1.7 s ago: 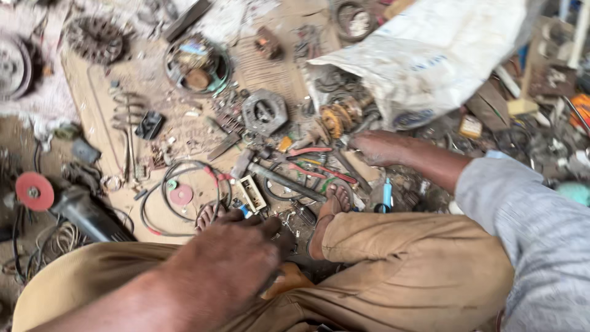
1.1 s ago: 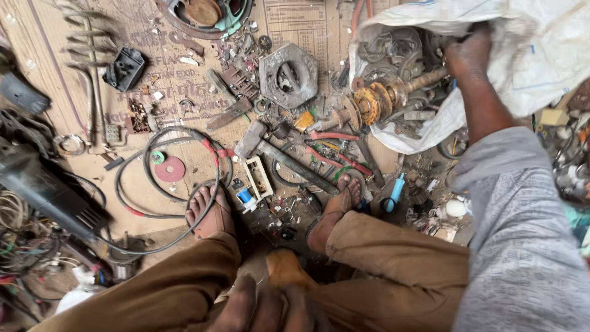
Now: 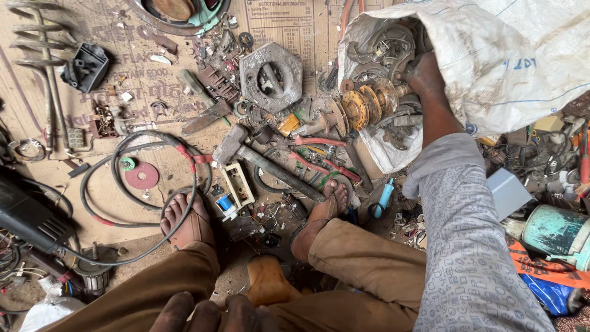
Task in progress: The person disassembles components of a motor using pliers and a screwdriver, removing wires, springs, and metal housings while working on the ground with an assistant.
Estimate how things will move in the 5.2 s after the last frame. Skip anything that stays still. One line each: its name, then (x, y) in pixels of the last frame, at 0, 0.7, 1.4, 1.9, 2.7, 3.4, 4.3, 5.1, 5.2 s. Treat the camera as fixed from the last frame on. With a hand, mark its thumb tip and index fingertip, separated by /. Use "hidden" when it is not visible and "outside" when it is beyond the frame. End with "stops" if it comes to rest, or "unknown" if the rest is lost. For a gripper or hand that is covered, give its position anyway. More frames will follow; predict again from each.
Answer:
small round metal motor: hidden (353, 169) outside outside (225, 112) (247, 74) (249, 70) (243, 74) (240, 69)
metal hammer: (263, 164) (263, 164) (263, 164) (263, 164) (259, 164) (297, 105) (308, 84) (305, 81) (321, 86)
left hand: (268, 307)/(272, 299) (284, 286)/(284, 224) outside outside (229, 119)/(222, 108) (247, 81)/(245, 63) (248, 81)/(243, 65) (242, 82)/(238, 66) (239, 78)/(235, 62)
right hand: (394, 76)/(412, 60) (348, 176)/(343, 154) outside outside (277, 180)/(287, 163) (304, 138)/(300, 152) (308, 124)/(301, 125) (308, 120)/(305, 132) (314, 130)/(309, 132)

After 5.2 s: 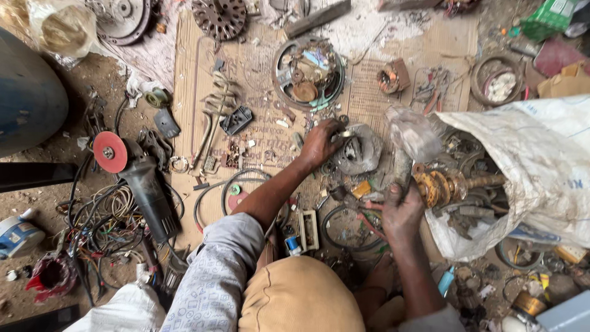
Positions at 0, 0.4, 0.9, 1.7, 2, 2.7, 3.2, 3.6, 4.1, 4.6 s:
small round metal motor: (346, 134) (343, 138) (345, 134) (343, 135) (341, 141) (338, 136) (335, 132) (344, 137) (336, 152) (446, 256)
metal hammer: (406, 159) (403, 161) (387, 163) (395, 163) (388, 153) (366, 159) (363, 153) (375, 155) (390, 177) outside
left hand: (343, 139)/(343, 129) (341, 140)/(341, 131) (343, 141)/(344, 129) (343, 142)/(341, 128) (341, 148)/(342, 134) (346, 144)/(347, 127) (345, 144)/(344, 129) (345, 147)/(345, 132) (348, 156)/(334, 150) (456, 294)/(458, 233)
right hand: (395, 187)/(388, 189) (393, 187)/(394, 186) (376, 179)/(378, 189) (384, 184)/(379, 182) (386, 180)/(383, 184) (363, 182)/(360, 196) (365, 181)/(361, 192) (372, 181)/(365, 189) (382, 194)/(388, 203) (414, 271)/(477, 243)

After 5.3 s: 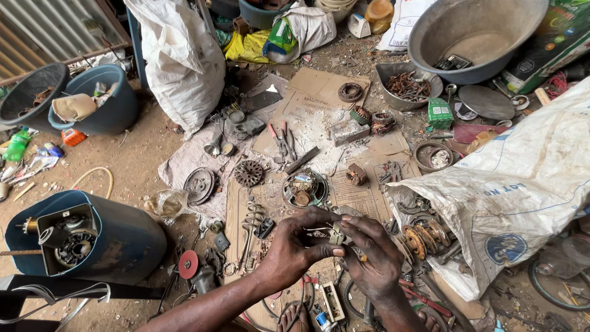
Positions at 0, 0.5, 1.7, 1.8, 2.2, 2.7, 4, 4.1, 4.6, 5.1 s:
small round metal motor: (336, 235) (336, 225) (337, 215) (337, 218) (341, 217) (341, 214) (342, 216) (343, 221) (343, 220) (341, 212)
metal hammer: (370, 309) (370, 309) (378, 219) (375, 218) (359, 207) (361, 209) (356, 215) (357, 220) (365, 215) (389, 242)
left hand: (341, 251)/(341, 222) (342, 236)/(341, 213) (343, 218)/(341, 207) (340, 221)/(339, 213) (343, 219)/(343, 213) (343, 217)/(341, 210) (344, 221)/(342, 214) (342, 221)/(341, 212) (341, 224)/(340, 216) (348, 217)/(338, 207)
right hand: (340, 243)/(343, 226) (369, 232)/(369, 211) (383, 252)/(386, 248) (382, 249)/(386, 245) (368, 233)/(373, 234) (371, 231)/(375, 232) (359, 224)/(364, 223) (363, 232)/(368, 236) (370, 231)/(375, 236) (388, 250)/(400, 254)

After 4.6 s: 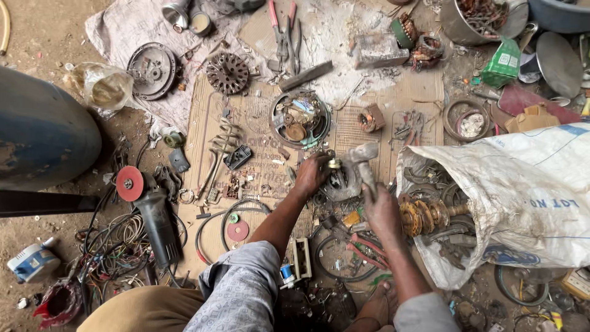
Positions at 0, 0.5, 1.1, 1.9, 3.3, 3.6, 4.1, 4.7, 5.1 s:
small round metal motor: (334, 164) (338, 161) (425, 203) (281, 186) (124, 186) (293, 246) (388, 282) (384, 263) (371, 244)
metal hammer: (366, 171) (379, 200) (368, 274) stops
small white coil spool: hidden hidden hidden (432, 326) (361, 209) (376, 296) outside (405, 303) hidden
left hand: (331, 168)/(331, 158) (346, 170)/(337, 153) (436, 245)/(448, 188) (274, 189)/(287, 168) (107, 205)/(116, 161) (276, 267)/(301, 208) (377, 329)/(391, 256) (375, 299)/(369, 272) (360, 273)/(349, 265)
right hand: (366, 190)/(368, 195) (376, 210)/(385, 214) (411, 217)/(451, 186) (409, 298)/(412, 261) (378, 203)/(368, 175) (341, 270)/(354, 233) (381, 288)/(398, 273) (403, 265)/(385, 243) (392, 248)/(383, 223)

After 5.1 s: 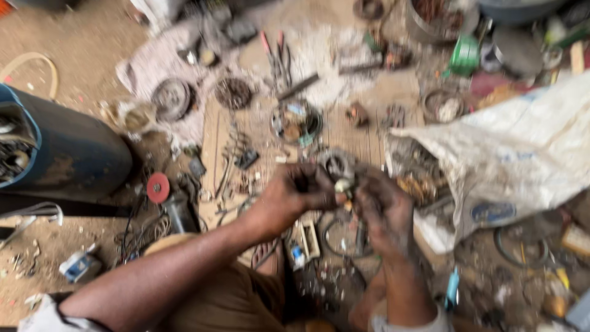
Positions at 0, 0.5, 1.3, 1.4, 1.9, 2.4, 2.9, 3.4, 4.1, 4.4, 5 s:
small round metal motor: (344, 186) (321, 162) (285, 160) (290, 159) (275, 150) (270, 150) (277, 162) (279, 161) (270, 161) (280, 160) (290, 177)
red-handled pliers: (363, 234) (363, 234) (343, 206) (345, 206) (330, 206) (330, 175) (311, 174) (311, 180) (307, 182) (311, 177) (320, 181)
left hand: (335, 204)/(327, 201) (320, 162)/(330, 156) (280, 133)/(298, 163) (286, 133)/(303, 161) (270, 129)/(285, 153) (261, 126)/(293, 148) (266, 134)/(301, 144) (282, 145)/(286, 159) (264, 135)/(291, 157) (271, 139)/(299, 153) (275, 151)/(294, 164)
right hand: (362, 190)/(355, 175) (325, 244)/(326, 237) (340, 208)/(342, 202) (340, 192)/(337, 185) (323, 208)/(315, 198) (323, 201)/(323, 181) (321, 201)/(319, 186) (318, 203)/(324, 184) (316, 208)/(315, 194) (318, 206)/(316, 188) (308, 202)/(314, 184)

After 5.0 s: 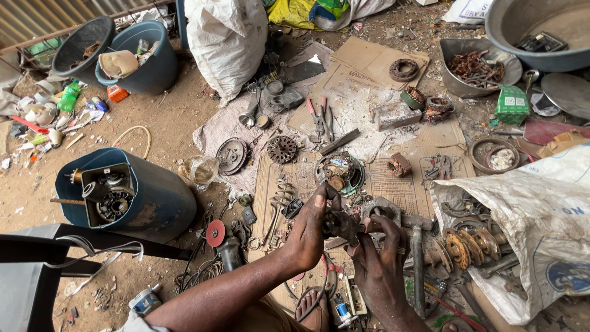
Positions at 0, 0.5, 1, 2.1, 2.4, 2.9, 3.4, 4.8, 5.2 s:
small round metal motor: (332, 222) (334, 227) (334, 225) (330, 211) (328, 205) (320, 206) (319, 205) (352, 224) (324, 191)
red-handled pliers: (360, 229) (349, 237) (342, 239) (362, 225) (368, 227) (347, 226) (359, 226) (391, 218) (371, 238)
left hand: (318, 197)/(337, 210) (310, 211)/(338, 219) (309, 201)/(356, 218) (325, 183)/(345, 200) (324, 183)/(343, 199) (313, 183)/(331, 203) (316, 191)/(307, 181) (358, 214)/(357, 232) (313, 175)/(319, 185)
right hand: (352, 249)/(358, 230) (345, 254)/(356, 236) (346, 252)/(355, 244) (368, 247)/(370, 229) (371, 245)/(371, 227) (355, 250)/(361, 237) (365, 244)/(370, 232) (370, 245)/(372, 239) (368, 265)/(361, 242)

